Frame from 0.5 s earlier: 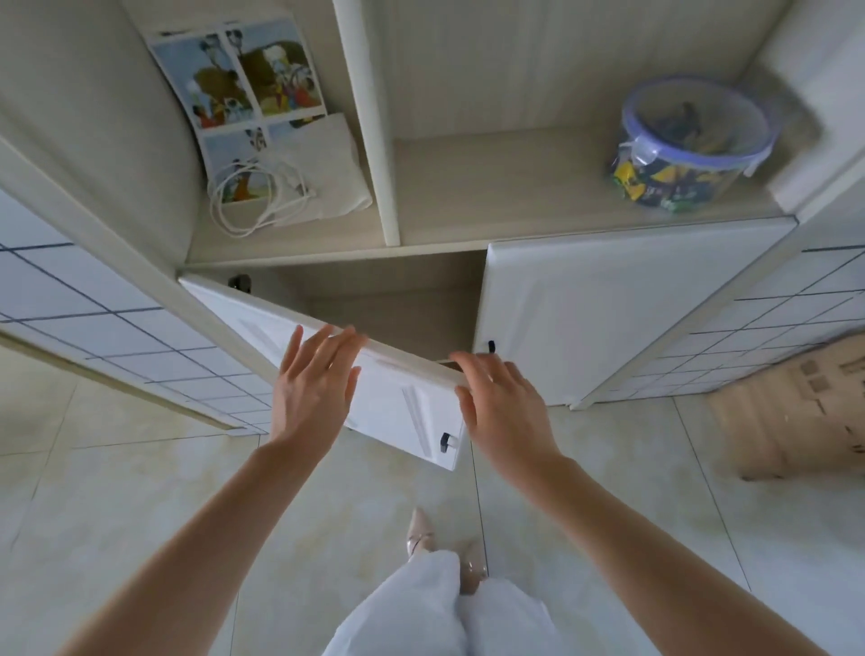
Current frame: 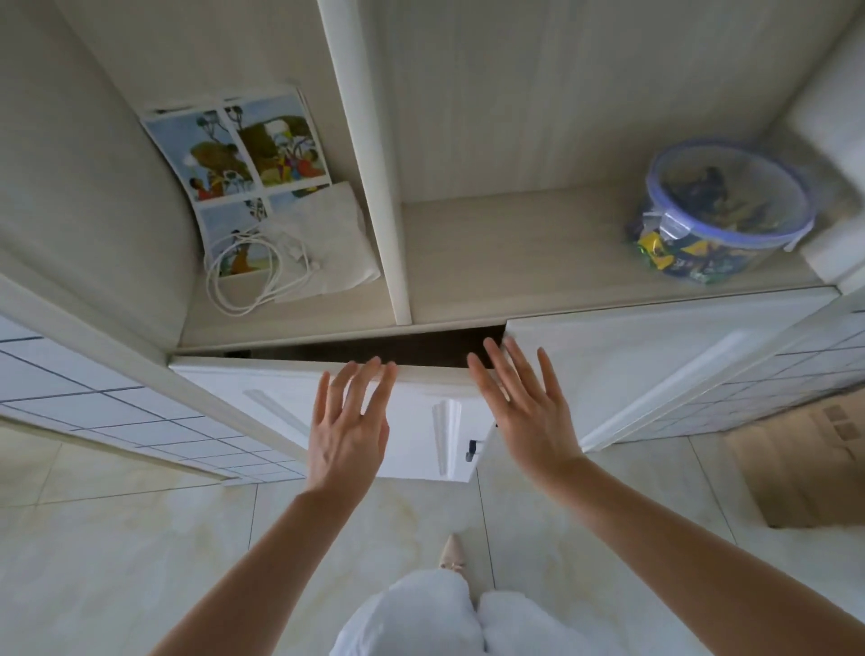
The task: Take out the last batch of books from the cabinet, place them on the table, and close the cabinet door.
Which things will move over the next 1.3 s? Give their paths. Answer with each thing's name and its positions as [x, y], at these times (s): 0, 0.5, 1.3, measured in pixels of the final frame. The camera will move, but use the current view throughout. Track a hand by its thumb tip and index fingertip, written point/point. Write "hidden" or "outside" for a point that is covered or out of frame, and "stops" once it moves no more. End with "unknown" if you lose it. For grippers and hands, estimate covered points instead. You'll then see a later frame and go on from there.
white cabinet door with black knob: [372, 417] [367, 391] [364, 407]
left hand: [371, 411]/[382, 363] [361, 396]/[384, 329] [358, 415]/[355, 347]
right hand: [523, 388]/[484, 354] [488, 369]/[484, 310] [493, 407]/[485, 352]

